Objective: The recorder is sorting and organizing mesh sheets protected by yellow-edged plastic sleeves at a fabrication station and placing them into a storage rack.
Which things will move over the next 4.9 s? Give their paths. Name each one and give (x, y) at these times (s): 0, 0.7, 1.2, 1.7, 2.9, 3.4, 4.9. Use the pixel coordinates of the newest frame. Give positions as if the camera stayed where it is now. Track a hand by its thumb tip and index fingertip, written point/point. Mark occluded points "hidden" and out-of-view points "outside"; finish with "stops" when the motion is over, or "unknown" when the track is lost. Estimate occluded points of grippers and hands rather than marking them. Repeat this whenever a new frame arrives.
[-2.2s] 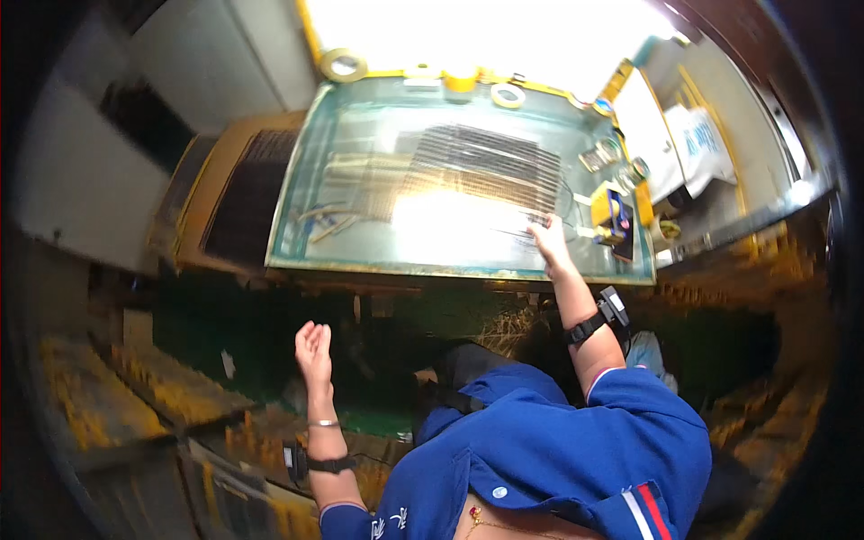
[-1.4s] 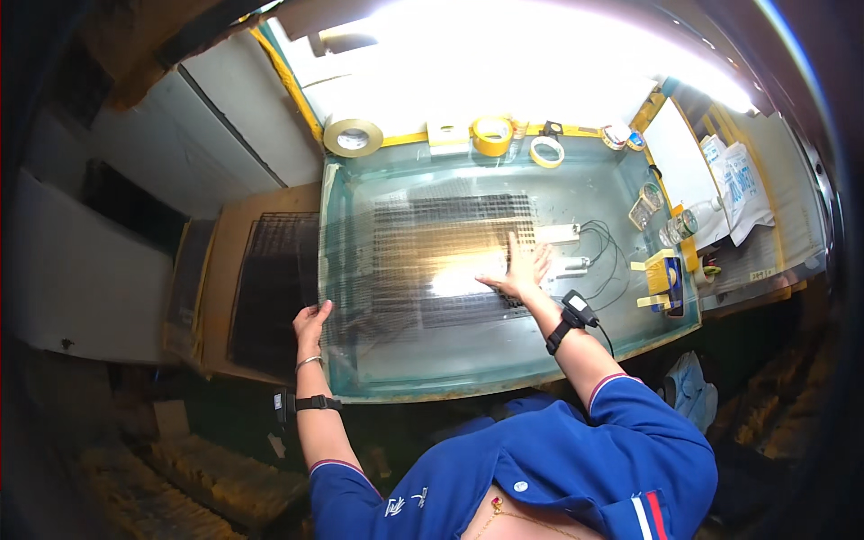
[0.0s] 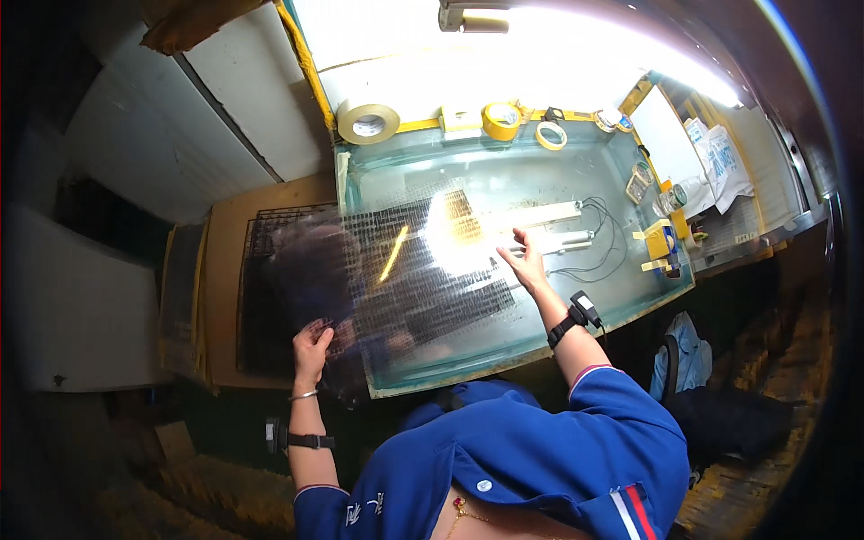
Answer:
translucent dark mesh sheets: (391, 283) (227, 428) (162, 405) (124, 323) (115, 193) (129, 126) (223, 11)
left hand: (333, 332)/(332, 324) (207, 482)/(201, 477) (152, 470)/(150, 468) (118, 413)/(118, 409) (93, 209)/(95, 207) (112, 138)/(115, 136) (214, 27)/(216, 28)
right hand: (499, 251)/(518, 230) (256, 411)/(253, 405) (199, 390)/(197, 381) (147, 333)/(150, 326) (125, 205)/(129, 203) (137, 143)/(139, 142) (217, 35)/(220, 36)

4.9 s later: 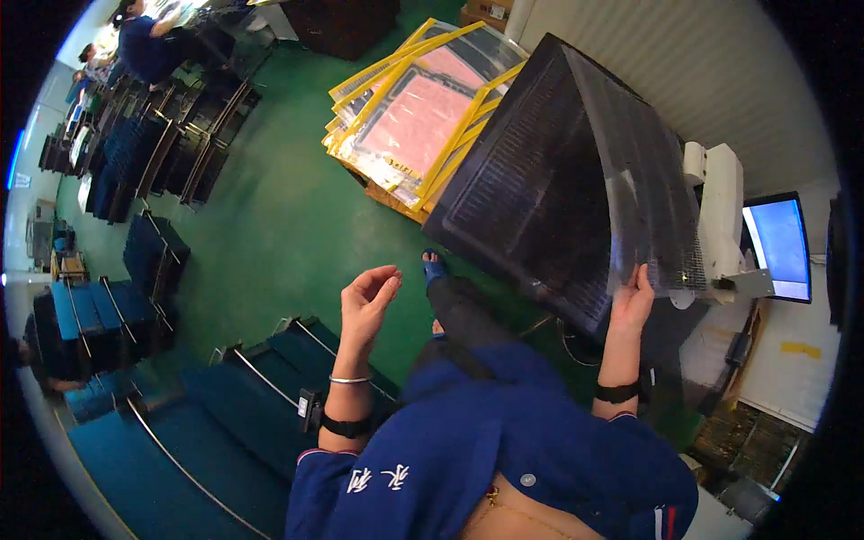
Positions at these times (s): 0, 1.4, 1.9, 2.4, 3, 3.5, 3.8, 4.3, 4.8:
translucent dark mesh sheets: (637, 189) (571, 194) (559, 151) (527, 93) (503, 149) stops
yellow-edged sleeve with pink paper and dark-bordered film: (412, 121) (412, 121) (412, 121) (412, 121) (412, 121) (423, 121) (412, 136) (420, 96) (403, 91)
left hand: (395, 279)/(394, 269) (343, 109)/(348, 109) (363, 97)/(367, 96) (344, 93)/(348, 91) (356, 116)/(362, 114) (334, 168)/(333, 163) (344, 162)/(332, 158) (354, 69)/(351, 75) (336, 118)/(356, 102)
right hand: (648, 265)/(644, 256) (562, 279)/(561, 280) (555, 239)/(568, 246) (542, 130)/(561, 136) (535, 172)/(546, 173) (455, 168)/(463, 169) (392, 184)/(399, 181) (427, 172)/(427, 183) (344, 118)/(360, 114)

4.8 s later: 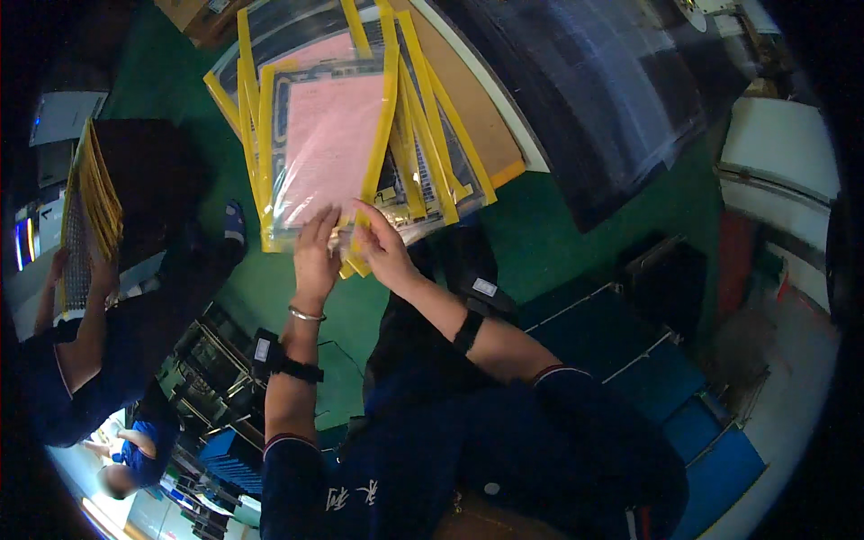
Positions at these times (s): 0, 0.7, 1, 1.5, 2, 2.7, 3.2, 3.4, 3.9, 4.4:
yellow-edged sleeve with pink paper and dark-bordered film: (331, 135) (320, 130) (317, 117) (319, 113) (305, 106) (271, 94) (292, 96) (299, 96) (236, 123) (276, 177)
yellow-edged sleeve with dark film: (394, 175) (379, 182) (346, 143) (347, 142) (323, 137) (306, 113) (326, 130) (328, 131) hidden hidden
yellow-edged sleeve with pink paper, numbered 30164: hidden hidden (370, 163) (370, 161) (362, 134) (364, 135) (375, 152) (377, 153) (381, 148) (439, 24)
left hand: (345, 244)/(338, 211) (337, 218)/(344, 207) (318, 198)/(316, 182) (317, 194)/(311, 180) (303, 183)/(297, 170) (279, 175)/(277, 162) (299, 182)/(291, 173) (300, 184)/(291, 171) (306, 174)/(315, 169) (390, 154)/(389, 151)
right hand: (357, 235)/(355, 210) (414, 207)/(424, 196) (427, 195)/(425, 190) (423, 204)/(433, 203) (430, 145)/(436, 151) (432, 148)/(432, 146) (436, 191)/(449, 181) (433, 190)/(448, 176) (447, 129)/(449, 127) outside

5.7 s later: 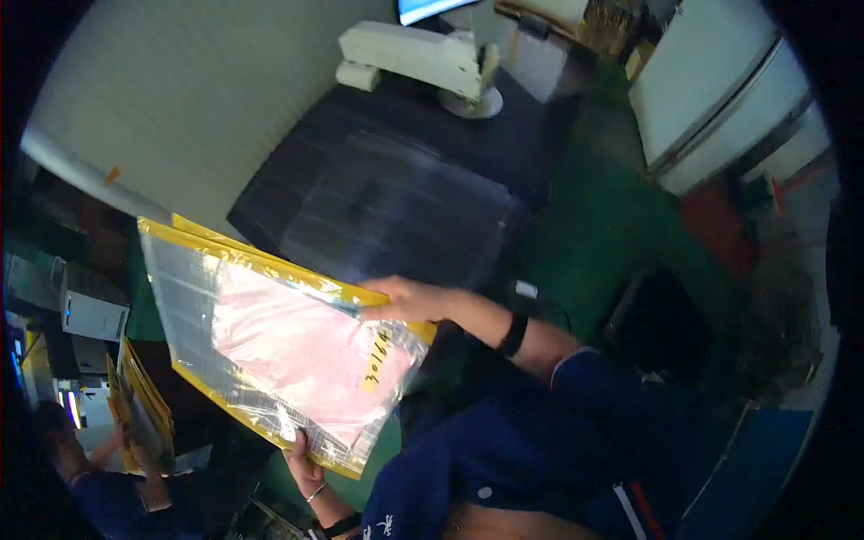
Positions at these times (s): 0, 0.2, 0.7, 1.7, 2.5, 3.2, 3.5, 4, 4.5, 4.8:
translucent dark mesh sheets: (398, 216) (398, 216) (356, 284) (357, 292) (351, 296) (345, 294) (347, 294) (361, 296) (371, 280) (365, 268)
yellow-edged sleeve with pink paper, numbered 30164: (283, 344) (254, 401) (240, 480) (255, 471) (282, 468) (302, 478) (298, 476) (286, 487) (230, 493) (207, 484)
yellow-edged sleeve with black grid mesh: (270, 331) (256, 388) hidden hidden hidden hidden hidden hidden hidden hidden
left hand: (297, 436)/(287, 423) (285, 483)/(279, 474) (297, 534)/(304, 525) (301, 535)/(304, 523) (302, 533)/(307, 522) (301, 536)/(307, 525) (295, 536)/(303, 527) (288, 539)/(291, 532) outside/(240, 529) (210, 530)/(209, 513)
right hand: (362, 320)/(345, 297) (422, 276)/(435, 244) (454, 274)/(471, 242) (458, 276)/(466, 269) (452, 292)/(462, 275) (451, 295)/(459, 269) (445, 284)/(450, 272) (454, 261)/(457, 260) (453, 253)/(454, 250) (458, 237)/(453, 231)

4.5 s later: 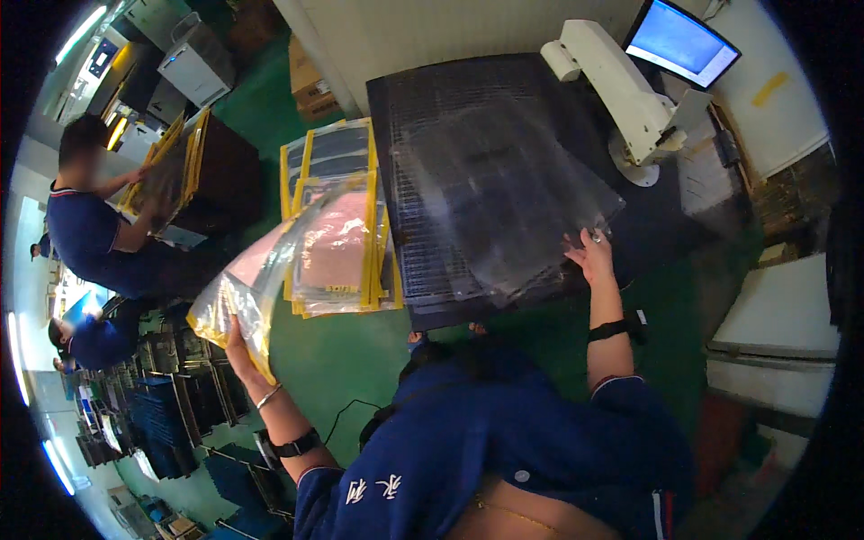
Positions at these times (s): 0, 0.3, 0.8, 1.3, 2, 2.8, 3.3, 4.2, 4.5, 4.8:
translucent dark mesh sheets: (506, 196) (508, 184) (606, 194) (595, 219) (465, 156) (468, 158) (555, 189) (582, 338) (560, 303) (549, 293)
yellow-edged sleeve with pink paper, numbered 30164: (263, 270) (255, 251) (333, 197) (429, 207) (392, 237) (408, 217) (416, 213) (436, 200) stops
yellow-edged sleeve with black grid mesh: hidden hidden hidden (417, 216) hidden hidden hidden (433, 208) stops
left hand: (233, 315)/(245, 303) (222, 289)/(233, 275) (275, 236)/(277, 219) (402, 263)/(400, 262) (315, 215)/(327, 216) (376, 216)/(377, 207) (422, 232)/(409, 214) (444, 259)/(438, 260) (435, 291)/(429, 286) (428, 306)/(426, 299)
right hand: (583, 230)/(584, 228) (596, 222)/(595, 214) (666, 279)/(664, 272) (682, 290)/(679, 278) (595, 89)/(590, 80) (567, 172)/(565, 164) (653, 237)/(646, 218) (666, 372)/(662, 359) (636, 343)/(633, 328) (614, 342)/(615, 327)

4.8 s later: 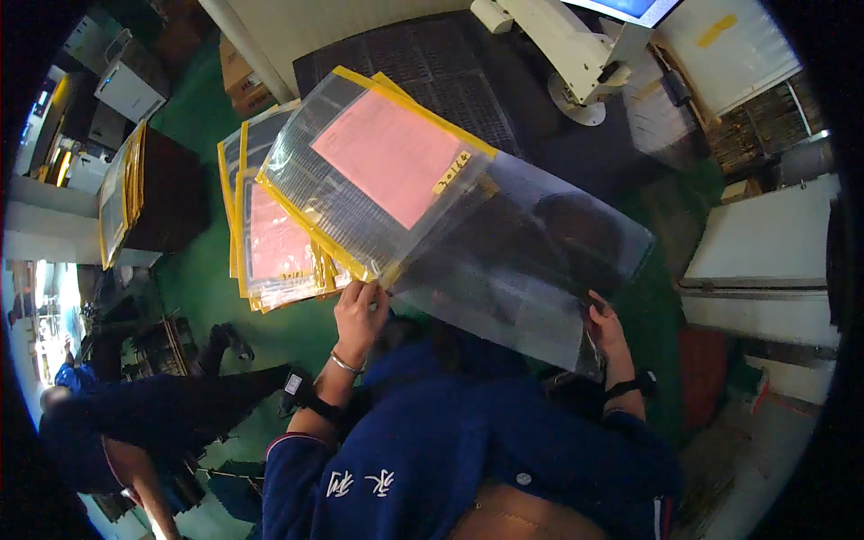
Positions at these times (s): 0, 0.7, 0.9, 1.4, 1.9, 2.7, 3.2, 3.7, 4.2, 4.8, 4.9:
translucent dark mesh sheets: (513, 263) (503, 241) (467, 214) (384, 181) (367, 174) (333, 139) (336, 163) hidden hidden hidden hidden
yellow-edged sleeve with pink paper, numbered 30164: (374, 173) (374, 174) (373, 168) (365, 180) (358, 169) (335, 132) (337, 159) (263, 103) (233, 107) (193, 139) (202, 145)
yellow-edged sleeve with black grid mesh: (371, 192) (371, 192) (371, 192) hidden hidden (393, 187) (396, 174) (292, 103) (273, 125) (243, 158) (250, 159)
left hand: (380, 294)/(377, 287) (437, 238)/(441, 227) (444, 235)/(451, 221) (427, 251)/(414, 228) (328, 242)/(329, 248) (263, 230)/(270, 218) (306, 242)/(307, 231) (229, 195)/(248, 177) (206, 201)/(228, 178) (182, 230)/(200, 208) (187, 231)/(205, 209)
right hand: (591, 309)/(589, 293) (571, 295)/(569, 280) (533, 263)/(528, 247) (449, 216)/(435, 212) (473, 210)/(469, 211) (468, 182)/(474, 175) (466, 181)/(463, 175) (497, 233)/(531, 212) (500, 218)/(552, 207) (503, 220)/(533, 256) (488, 227)/(512, 255)

